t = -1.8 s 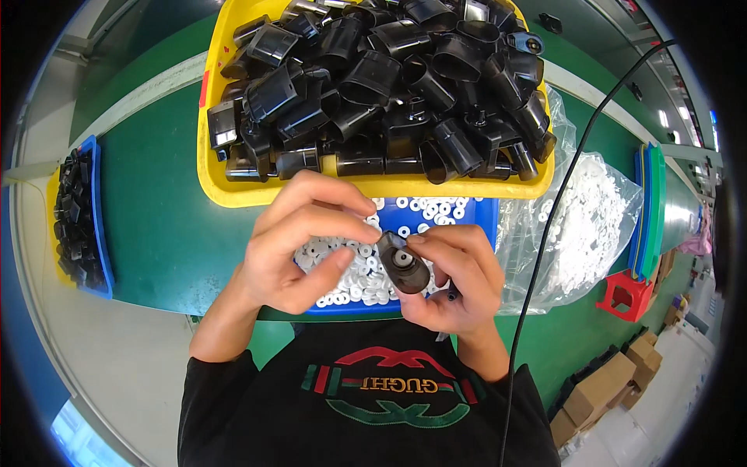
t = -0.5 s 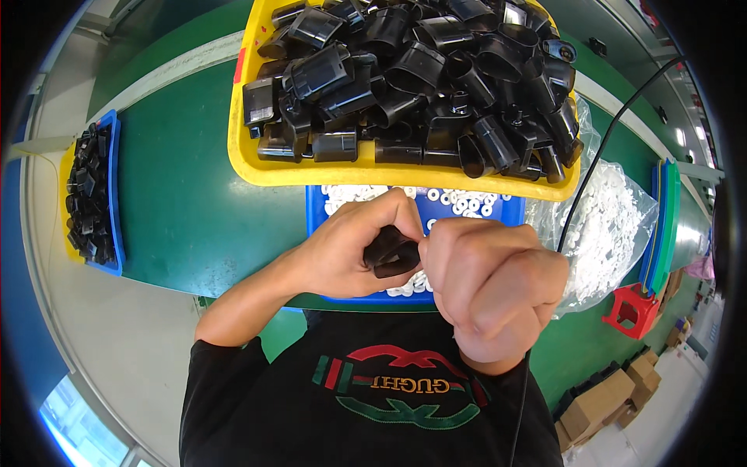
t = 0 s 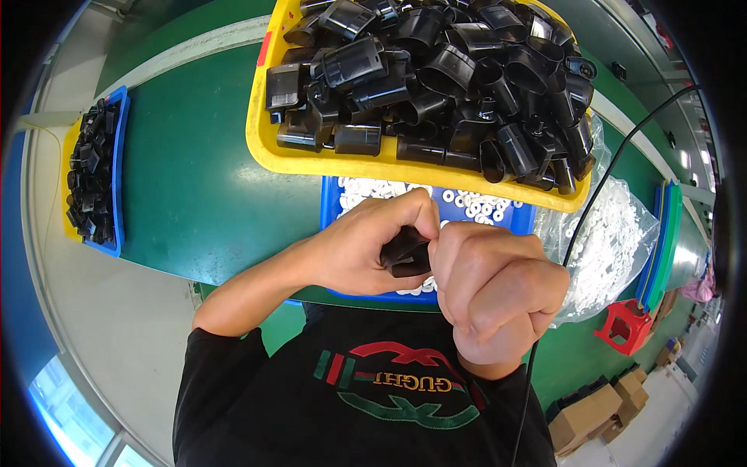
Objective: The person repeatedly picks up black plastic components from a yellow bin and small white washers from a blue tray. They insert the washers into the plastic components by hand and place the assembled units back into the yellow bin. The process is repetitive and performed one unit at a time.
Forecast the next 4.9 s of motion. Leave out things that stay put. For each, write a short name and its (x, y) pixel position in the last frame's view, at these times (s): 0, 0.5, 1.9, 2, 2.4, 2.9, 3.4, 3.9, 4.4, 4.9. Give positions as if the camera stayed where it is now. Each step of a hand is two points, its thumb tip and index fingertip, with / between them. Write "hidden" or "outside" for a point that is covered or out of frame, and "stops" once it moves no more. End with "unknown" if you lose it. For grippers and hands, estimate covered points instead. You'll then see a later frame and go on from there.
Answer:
black plastic component: (405, 252) (405, 233) (395, 237) (378, 229) (339, 223) (200, 8) outside hidden hidden hidden
thin black rod tool: hidden hidden (416, 252) (475, 291) (489, 252) (496, 227) (495, 226) (498, 227) (504, 226) (504, 226)
left hand: (423, 281)/(426, 244) (429, 262)/(424, 220) (404, 251)/(412, 219) (383, 246)/(400, 224) (371, 230)/(374, 206) (235, 3)/outside outside outside (351, 18)/outside outside
right hand: (452, 308)/(473, 327) (441, 283)/(458, 301) (488, 341)/(490, 350) (573, 372)/(562, 379) (459, 254)/(463, 251) (428, 245)/(428, 236) (415, 235)/(422, 229) (416, 231)/(422, 223) (427, 228)/(421, 212) (432, 230)/(427, 212)

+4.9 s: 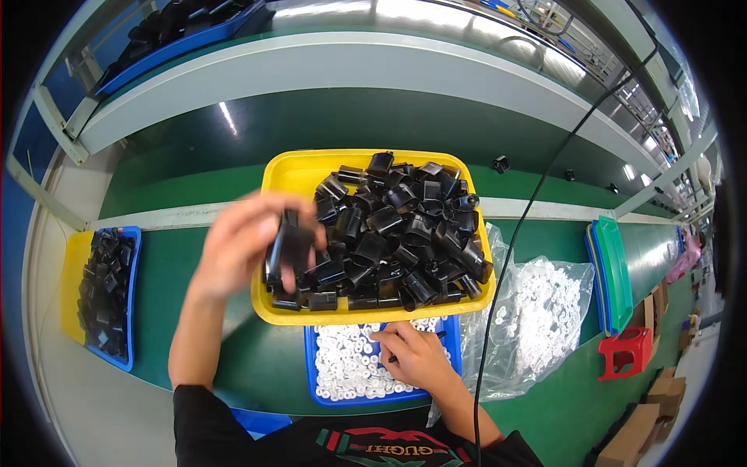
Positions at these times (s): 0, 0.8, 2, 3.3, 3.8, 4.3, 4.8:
black plastic component: (291, 249) (342, 368) (349, 363) (355, 363) (357, 357) (357, 359) (360, 365)
thin black rod tool: (437, 334) (436, 334) (389, 365) (402, 369) (427, 373) (399, 376) (400, 381)
left hand: (274, 221)/(310, 208) (341, 389)/(365, 359) (347, 380)/(361, 358) (354, 380)/(372, 352) (357, 375)/(368, 336) (354, 379)/(367, 329) (354, 382)/(371, 343)
right hand: (385, 351)/(377, 339) (382, 360)/(376, 344) (384, 355)/(377, 343) (397, 352)/(388, 342) (397, 356)/(401, 346) (360, 381)/(366, 349) (362, 378)/(364, 352)

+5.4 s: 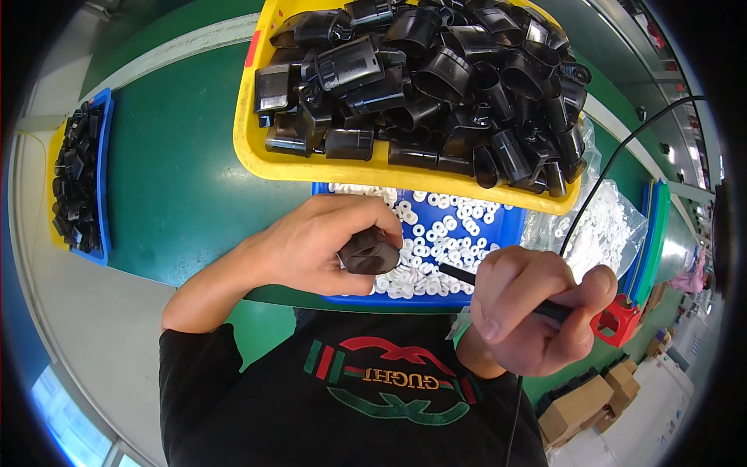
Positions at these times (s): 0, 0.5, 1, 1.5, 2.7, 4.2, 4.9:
black plastic component: (369, 252) (367, 254) (368, 268) (373, 268) (331, 251) outside hidden
thin black rod tool: (502, 291) (408, 285) (380, 275) (375, 273) hidden (468, 229) (467, 227)
left hand: (365, 276)/(391, 237) (369, 277)/(381, 242) (375, 286)/(390, 257) (373, 287)/(392, 256) (331, 271)/(344, 247) outside outside
right hand: (580, 328)/(585, 279) (501, 363)/(522, 356) (458, 354)/(452, 352) (454, 350)/(435, 347) (417, 243)/(423, 240) (389, 237)/(399, 238) (389, 238)/(395, 237)

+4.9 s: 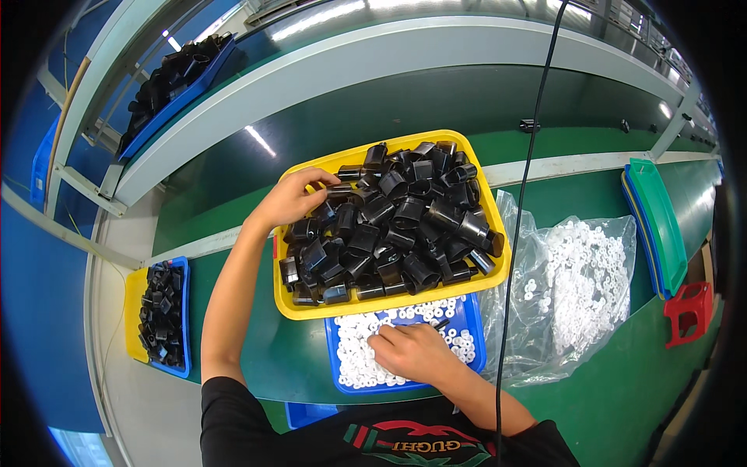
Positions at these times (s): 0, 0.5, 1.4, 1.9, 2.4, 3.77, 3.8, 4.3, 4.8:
black plastic component: (338, 190) (310, 175) (367, 366) (381, 365) (384, 364) (394, 372) (392, 372) (390, 370) (385, 386)
thin black rod tool: (440, 325) (443, 324) hidden hidden (422, 351) (420, 314) (421, 314) (422, 316) (410, 328)
left hand: (322, 195)/(336, 182) (295, 181)/(308, 170) (378, 392)/(373, 364) (388, 382)/(383, 356) (388, 377)/(382, 343) (389, 368)/(388, 343) (389, 368)/(388, 343) (389, 372)/(389, 345) (386, 374)/(384, 362)
right hand: (383, 347)/(385, 345) (385, 349)/(387, 345) (389, 335)/(381, 323) (397, 324)/(385, 308) (389, 345)/(390, 335) (384, 360)/(390, 345) (383, 361)/(387, 344) (382, 364)/(379, 340) (416, 359)/(409, 351)

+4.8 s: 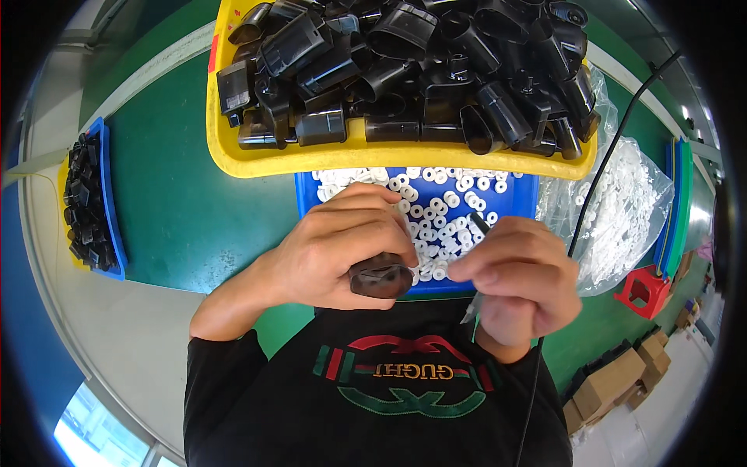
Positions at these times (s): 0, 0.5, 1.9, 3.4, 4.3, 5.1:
black plastic component: (381, 277) (377, 271) (362, 268) hidden hidden hidden
black plastic component: hidden hidden hidden outside outside (397, 276)
thin black rod tool: (481, 224) (414, 288) hidden (517, 208) (528, 213) (542, 210)
left hand: (398, 275)/(404, 261) (401, 279)/(392, 255) (376, 253)/(371, 250) outside outside (367, 303)/(413, 250)
right hand: (485, 287)/(477, 273) (476, 398)/(512, 389) (477, 276)/(481, 263) (420, 209)/(420, 198) (434, 208)/(436, 204) (440, 213)/(445, 207)

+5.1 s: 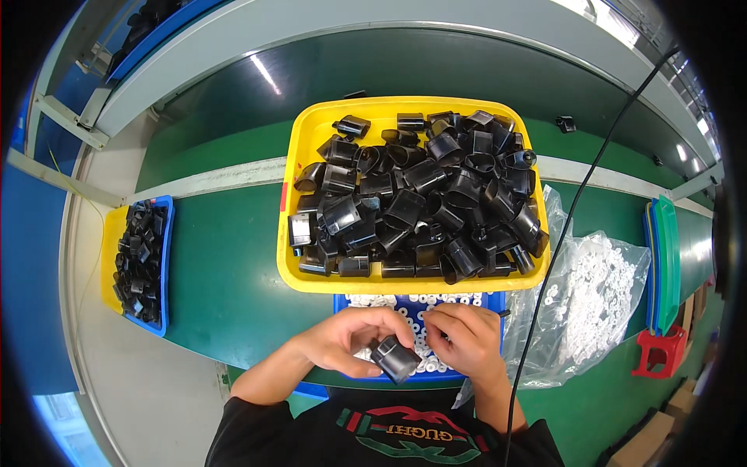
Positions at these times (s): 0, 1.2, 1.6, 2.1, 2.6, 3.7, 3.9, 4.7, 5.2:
black plastic component: (396, 358) (409, 326) (411, 330) (413, 334) (413, 342) (399, 352) (399, 353) (383, 359) (348, 338)
small white washer: hidden (433, 325) (424, 339) hidden hidden hidden hidden hidden hidden
left hand: (375, 377)/(407, 344) (404, 344)/(413, 304) (402, 347)/(414, 314) (403, 351)/(415, 311) (406, 358)/(421, 327) (405, 364)/(412, 342) (405, 366)/(411, 344) (397, 369)/(399, 350) (358, 345)/(355, 331)
right hand: (430, 323)/(431, 317) (434, 326)/(439, 319) (414, 351)/(428, 330) (411, 351)/(425, 318) (428, 345)/(430, 328) (430, 372)/(433, 390) (428, 373)/(431, 391) (391, 385)/(404, 393) (459, 335)/(456, 327)

